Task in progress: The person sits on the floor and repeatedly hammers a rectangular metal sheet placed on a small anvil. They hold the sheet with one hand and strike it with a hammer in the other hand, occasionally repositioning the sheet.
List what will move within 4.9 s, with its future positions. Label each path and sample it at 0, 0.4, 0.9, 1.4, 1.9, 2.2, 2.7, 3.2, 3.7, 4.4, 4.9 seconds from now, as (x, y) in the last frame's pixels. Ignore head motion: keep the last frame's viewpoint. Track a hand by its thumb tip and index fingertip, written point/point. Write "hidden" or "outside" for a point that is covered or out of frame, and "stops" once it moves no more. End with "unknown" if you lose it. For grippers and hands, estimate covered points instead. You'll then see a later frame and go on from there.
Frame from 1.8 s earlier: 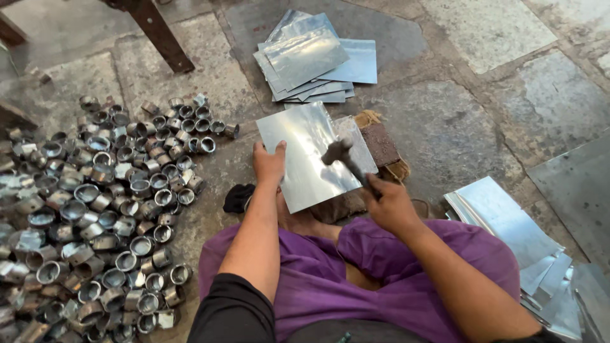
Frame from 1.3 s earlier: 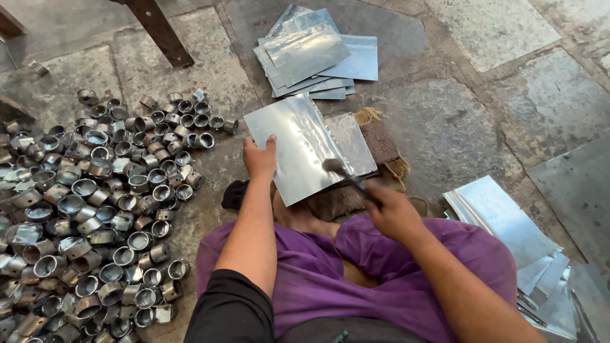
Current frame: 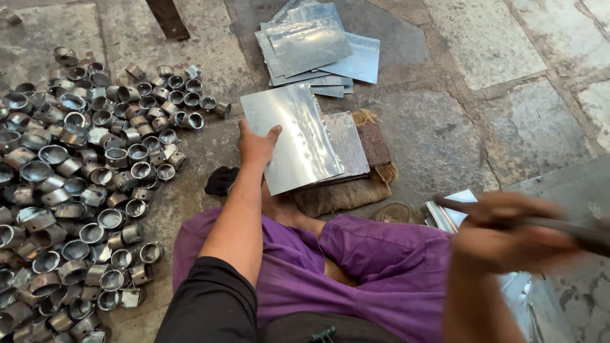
rectangular shiny metal sheet: (292, 138) (292, 137) (296, 139) (298, 143) (300, 146) (299, 143) (302, 150) (299, 155) (297, 119) (298, 146) (286, 129)
ball-peen hammer: (562, 232) (372, 171) (397, 152) (353, 177) (461, 172) (392, 137) (377, 139) (356, 145) (371, 147) (372, 151) (412, 136)
left hand: (279, 128)/(251, 118) (278, 127)/(250, 120) (282, 128)/(256, 118) (283, 129)/(259, 119) (285, 132)/(259, 121) (285, 133)/(259, 121) (286, 135)/(259, 122) (282, 141)/(258, 131) (271, 120)/(271, 119) (278, 145)/(270, 145) (270, 134)/(255, 129)
right hand: (522, 225)/(517, 204) (379, 208)/(389, 184) (399, 189)/(406, 172) (370, 198)/(376, 184) (420, 197)/(425, 179) (391, 173)/(396, 159) (378, 166)/(380, 162) (361, 171)/(364, 164) (374, 165)/(372, 173) (369, 171)/(377, 170) (404, 172)/(411, 158)

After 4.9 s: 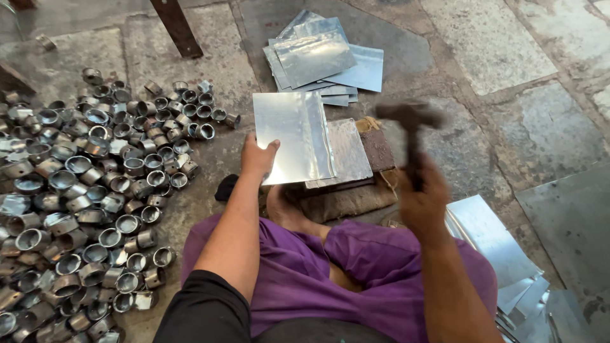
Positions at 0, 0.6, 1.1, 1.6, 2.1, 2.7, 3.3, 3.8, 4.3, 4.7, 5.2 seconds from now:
ball-peen hammer: (412, 140) (373, 164) (415, 176) (540, 227) (558, 182) (559, 167) (553, 149) (426, 128) (354, 166) (539, 236) (557, 159)
left hand: (277, 142)/(263, 137) (277, 135)/(262, 130) (278, 133)/(262, 129) (278, 136)/(262, 129) (279, 137)/(264, 123) (280, 137)/(266, 124) (281, 137)/(267, 123) (281, 138)/(268, 124) stops
right hand: (405, 175)/(411, 161) (380, 193)/(384, 180) (406, 191)/(410, 183) (455, 213)/(469, 188) (479, 196)/(487, 174) (489, 201)/(500, 175) (487, 189)/(504, 160) (418, 172)/(426, 159) (368, 191)/(376, 170) (448, 219)/(472, 201) (468, 202)/(490, 172)

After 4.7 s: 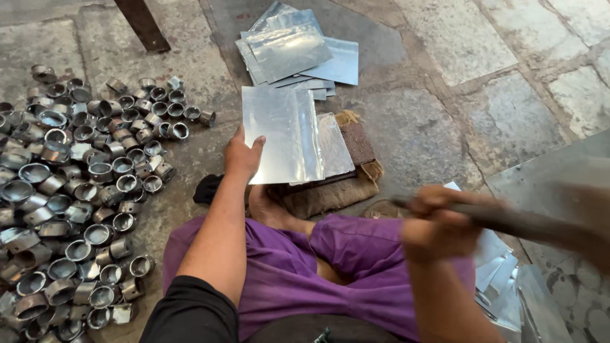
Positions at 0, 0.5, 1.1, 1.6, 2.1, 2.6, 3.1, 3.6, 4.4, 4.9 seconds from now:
rectangular shiny metal sheet: (282, 134) (279, 137) (281, 142) (281, 141) (288, 149) (285, 145) (287, 148) stops
ball-peen hammer: (519, 224) (536, 151) (523, 146) (375, 125) (349, 159) (344, 168) (502, 214) (539, 169) (401, 172) (536, 196)
right hand: (434, 213)/(456, 193) (454, 195)/(473, 165) (463, 179)/(474, 158) (379, 172)/(390, 152) (360, 188)/(369, 173) (360, 192)/(368, 175) (416, 197)/(421, 194) (465, 190)/(462, 174) (379, 192)/(388, 180) (459, 205)/(475, 173)

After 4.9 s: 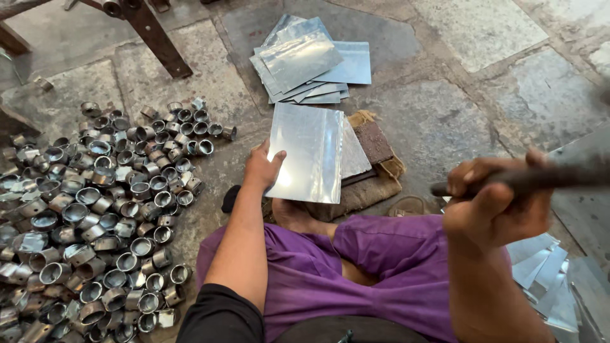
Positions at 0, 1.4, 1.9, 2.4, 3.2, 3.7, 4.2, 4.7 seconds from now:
rectangular shiny metal sheet: (305, 152) (304, 147) (300, 143) (298, 141) (298, 156) (299, 161) (301, 163) (302, 165)
ball-peen hammer: (562, 177) (554, 171) (419, 144) (376, 162) (489, 128) (377, 141) (359, 157) (522, 180)
left hand: (284, 152)/(273, 137) (281, 148)/(275, 138) (276, 146)/(271, 134) (272, 143)/(263, 139) (279, 146)/(265, 142) (280, 147)/(265, 138) (283, 149)/(260, 129) (286, 151)/(263, 131)
right hand: (476, 193)/(493, 158) (471, 185)/(482, 162) (398, 175)/(405, 158) (373, 185)/(379, 169) (465, 169)/(463, 152) (380, 166)/(384, 163) (374, 175)/(377, 162) (440, 182)/(448, 162)

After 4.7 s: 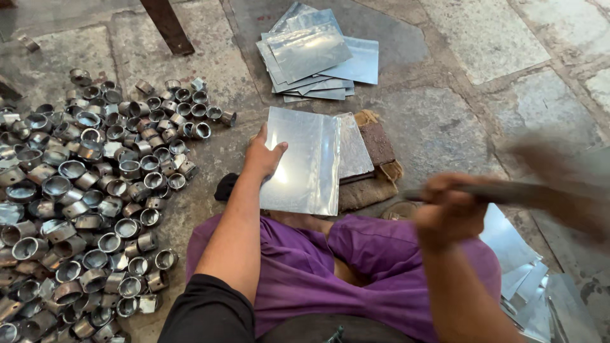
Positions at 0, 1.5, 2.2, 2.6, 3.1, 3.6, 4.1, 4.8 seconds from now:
rectangular shiny metal sheet: (300, 160) (301, 168) (302, 169) (302, 169) (303, 169) (304, 172) (301, 172) (301, 177)
ball-peen hammer: (524, 195) (380, 143) (485, 105) (362, 158) (443, 171) (567, 193) (545, 120) (543, 159)
left hand: (285, 144)/(264, 122) (286, 148)/(269, 126) (286, 148)/(269, 128) (286, 150)/(273, 128) (287, 150)/(270, 129) stops
right hand: (444, 190)/(452, 171) (385, 174)/(397, 154) (451, 158)/(462, 141) (369, 184)/(374, 168) (413, 183)/(423, 166) (481, 191)/(501, 163) (474, 161)/(487, 140) (452, 174)/(470, 150)

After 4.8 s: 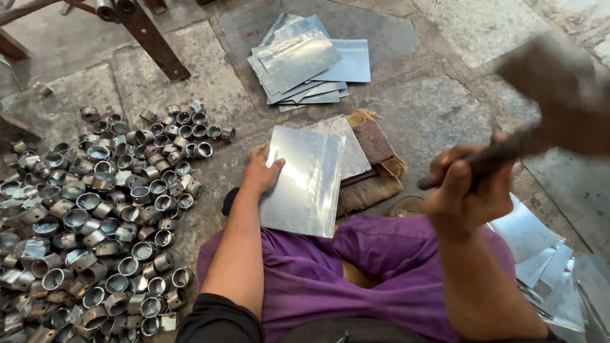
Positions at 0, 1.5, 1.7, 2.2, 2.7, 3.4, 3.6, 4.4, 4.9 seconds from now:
rectangular shiny metal sheet: (302, 181) (300, 183) (299, 181) (300, 179) (302, 176) (303, 170) (303, 169) (299, 163) (297, 162)
ball-peen hammer: (529, 141) (373, 135) (379, 123) (375, 126) (404, 116) (367, 137) (382, 138) (378, 130) (400, 129)
left hand: (283, 159)/(268, 141) (281, 160)/(269, 141) (281, 161)/(269, 142) (280, 160)/(269, 142) (283, 155)/(273, 140) (280, 150)/(275, 140) (278, 152)/(273, 144) (270, 149)/(267, 152) (266, 146)/(264, 150)
right hand: (439, 165)/(454, 140) (377, 161)/(383, 143) (379, 156)/(386, 138) (375, 156)/(382, 141) (396, 154)/(406, 135) (372, 163)/(378, 152) (379, 170)/(386, 158) (381, 167)/(389, 152) (394, 168)/(401, 154)

